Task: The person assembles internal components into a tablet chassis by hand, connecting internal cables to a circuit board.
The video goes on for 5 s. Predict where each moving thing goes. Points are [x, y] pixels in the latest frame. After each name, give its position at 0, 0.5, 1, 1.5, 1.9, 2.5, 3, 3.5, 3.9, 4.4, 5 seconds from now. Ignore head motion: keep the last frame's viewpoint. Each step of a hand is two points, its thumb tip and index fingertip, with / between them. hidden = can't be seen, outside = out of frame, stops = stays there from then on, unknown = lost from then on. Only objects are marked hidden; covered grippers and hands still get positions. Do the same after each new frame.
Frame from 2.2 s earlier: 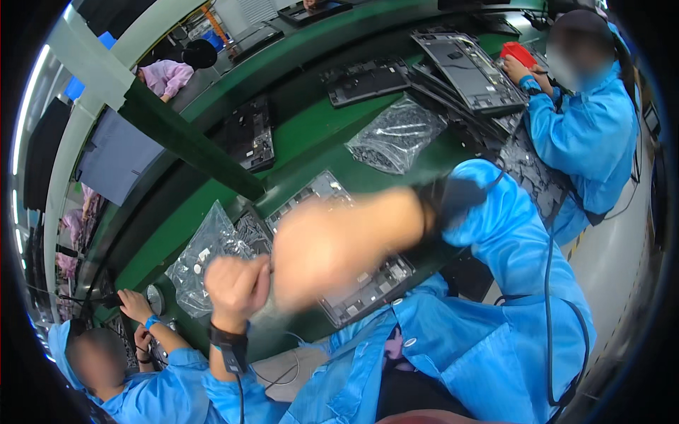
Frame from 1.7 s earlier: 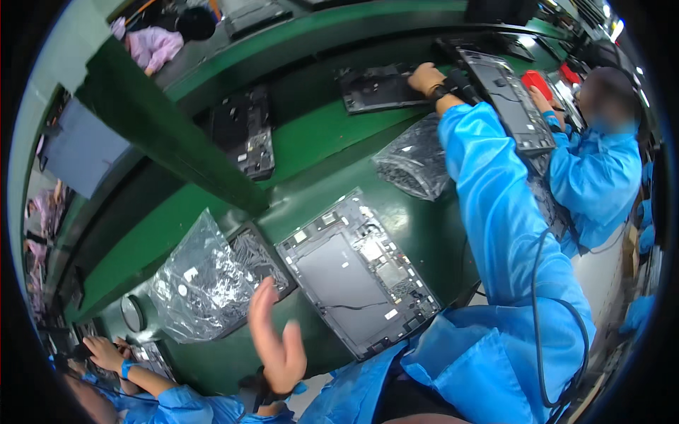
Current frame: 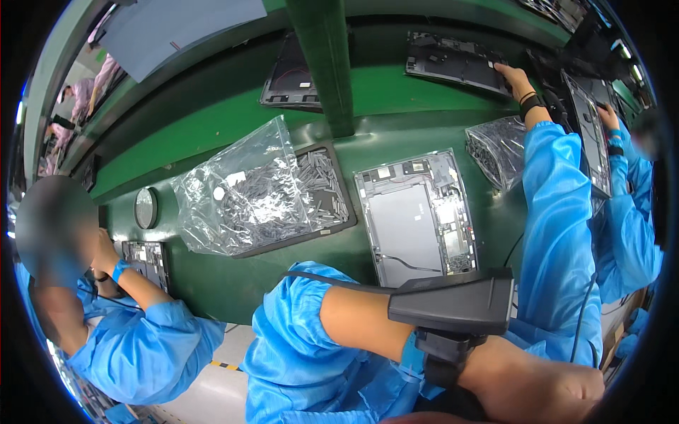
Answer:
dark gray tablet chassis with circuit board: [456, 61] [458, 68] [464, 209] [415, 239] [417, 235] [432, 235] stops
right hand: [493, 64]/[496, 73] [496, 86]/[486, 81] [546, 241]/[517, 211] [457, 289]/[479, 234] [463, 299]/[479, 239] [452, 204]/[442, 177] [465, 227]/[457, 195] [496, 163]/[496, 161] [467, 154]/[468, 149] [480, 153]/[481, 147] [482, 153]/[482, 149]

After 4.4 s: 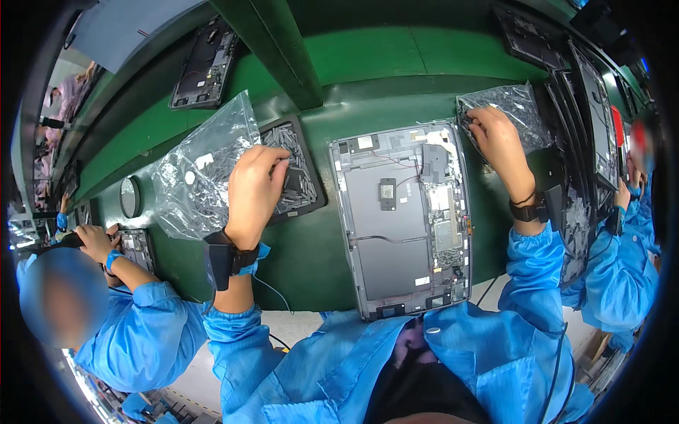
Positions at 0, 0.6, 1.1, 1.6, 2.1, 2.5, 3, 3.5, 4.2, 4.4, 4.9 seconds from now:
left hand: [282, 164]/[283, 154] [275, 146]/[276, 142] [331, 145]/[336, 124] [365, 148]/[367, 139] [363, 150]/[367, 140] [362, 155]/[360, 146] [360, 154]/[363, 139] [362, 154]/[363, 141] [378, 158]/[374, 131] [389, 159]/[384, 132] [401, 122]/[404, 114]
right hand: [472, 125]/[473, 119] [474, 125]/[474, 121] [467, 122]/[458, 118] [456, 121]/[452, 120] [457, 136]/[454, 122] [452, 137]/[455, 134] [456, 139]/[450, 129] [453, 138]/[451, 121] [429, 148]/[428, 138] [421, 164]/[426, 155] [445, 137]/[452, 133]

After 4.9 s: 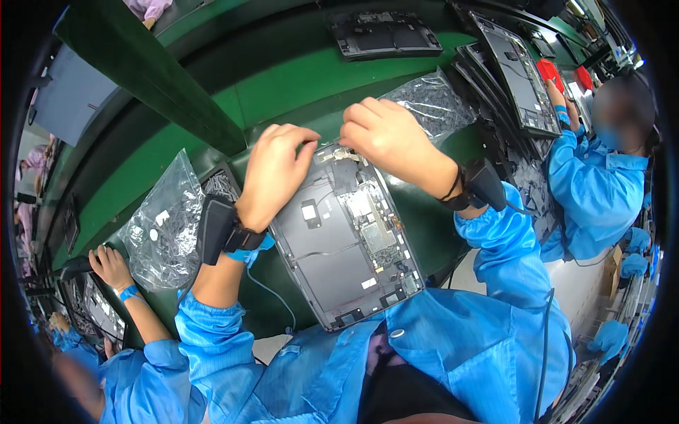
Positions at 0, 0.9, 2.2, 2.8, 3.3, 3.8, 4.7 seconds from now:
left hand: [310, 144]/[312, 136] [324, 153]/[324, 144] [322, 155]/[319, 151] [319, 150]/[318, 142] [319, 151]/[318, 144] [321, 152]/[318, 147] [303, 159]/[308, 134]
right hand: [352, 145]/[356, 140] [355, 148]/[349, 140] [350, 144]/[353, 141] [358, 194]/[345, 173] [368, 179]/[352, 161] [364, 179]/[355, 163] [374, 184]/[353, 167]

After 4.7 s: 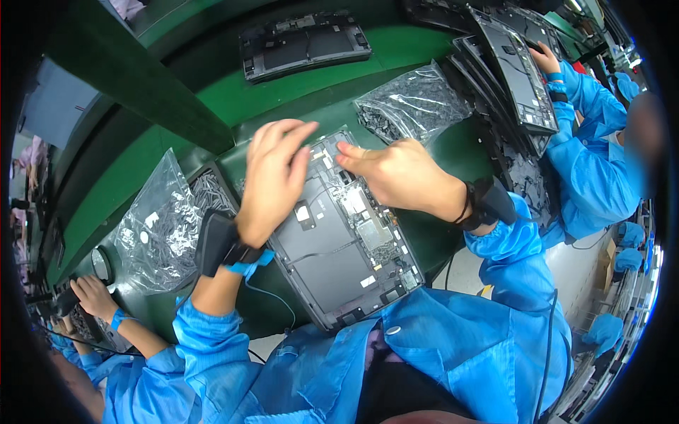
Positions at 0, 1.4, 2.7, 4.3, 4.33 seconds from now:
dark gray tablet chassis with circuit board: [337, 229] [144, 226] [117, 147] stops
dark gray tablet chassis with circuit board: [304, 45] [304, 45] [343, 127] [326, 228] [326, 228]
left hand: [298, 153]/[304, 128] [129, 270]/[125, 255] [288, 138]/[299, 128] [208, 200]/[207, 196] [208, 199]/[207, 195]
right hand: [371, 180]/[350, 162] [296, 100]/[281, 84] [378, 173]/[374, 141] [385, 143]/[384, 137] [385, 130]/[384, 125]

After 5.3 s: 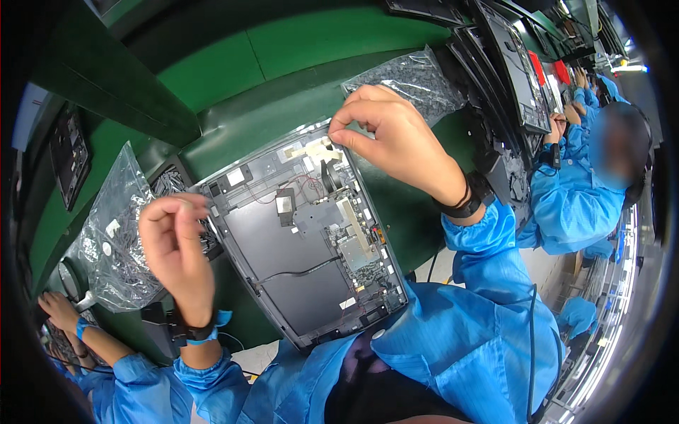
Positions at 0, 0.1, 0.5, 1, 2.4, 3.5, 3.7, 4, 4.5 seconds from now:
left hand: [184, 207]/[183, 201] [219, 222]/[210, 216] [249, 229]/[243, 220] [252, 222]/[249, 214] [245, 221]/[244, 201] [272, 146]/[274, 133] [280, 144]/[281, 136] [285, 142]/[281, 137] [285, 147]/[280, 141]
right hand: [341, 135]/[344, 130] [337, 139]/[335, 133] [331, 144]/[338, 139] [323, 146]/[334, 137] [329, 137]/[332, 131] [323, 143]/[323, 133] [322, 144]/[321, 136] [321, 139]/[326, 135] [318, 141]/[319, 135]

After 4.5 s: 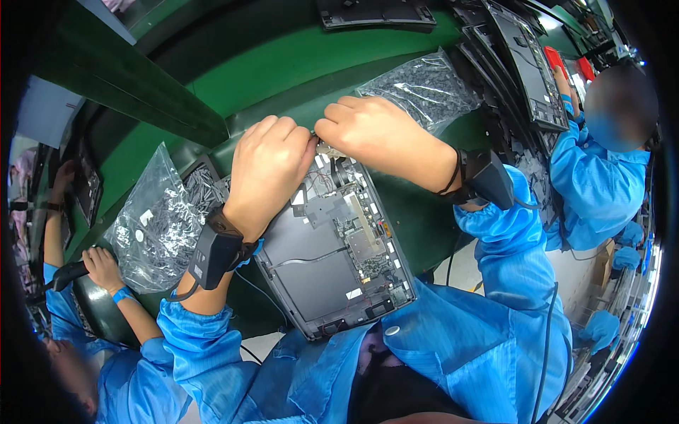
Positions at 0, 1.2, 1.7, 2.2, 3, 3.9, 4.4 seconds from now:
dark gray tablet chassis with circuit board: [326, 235] [326, 235] [326, 235] [326, 235] [323, 233] [124, 176] [137, 137]
dark gray tablet chassis with circuit board: [376, 13] [376, 13] [376, 13] [376, 13] [376, 13] [309, 21] [279, 19]
left hand: [308, 145]/[303, 139] [299, 136]/[304, 122] [308, 140]/[307, 133] [309, 142]/[308, 134] [278, 287]/[255, 255] [104, 209]/[103, 194] [111, 153]/[97, 150]
right hand: [338, 140]/[338, 134] [359, 175]/[344, 162] [359, 180]/[348, 162] [364, 176]/[352, 158] [386, 216]/[379, 179] [364, 16]/[385, 11] [344, 10]/[339, 18]

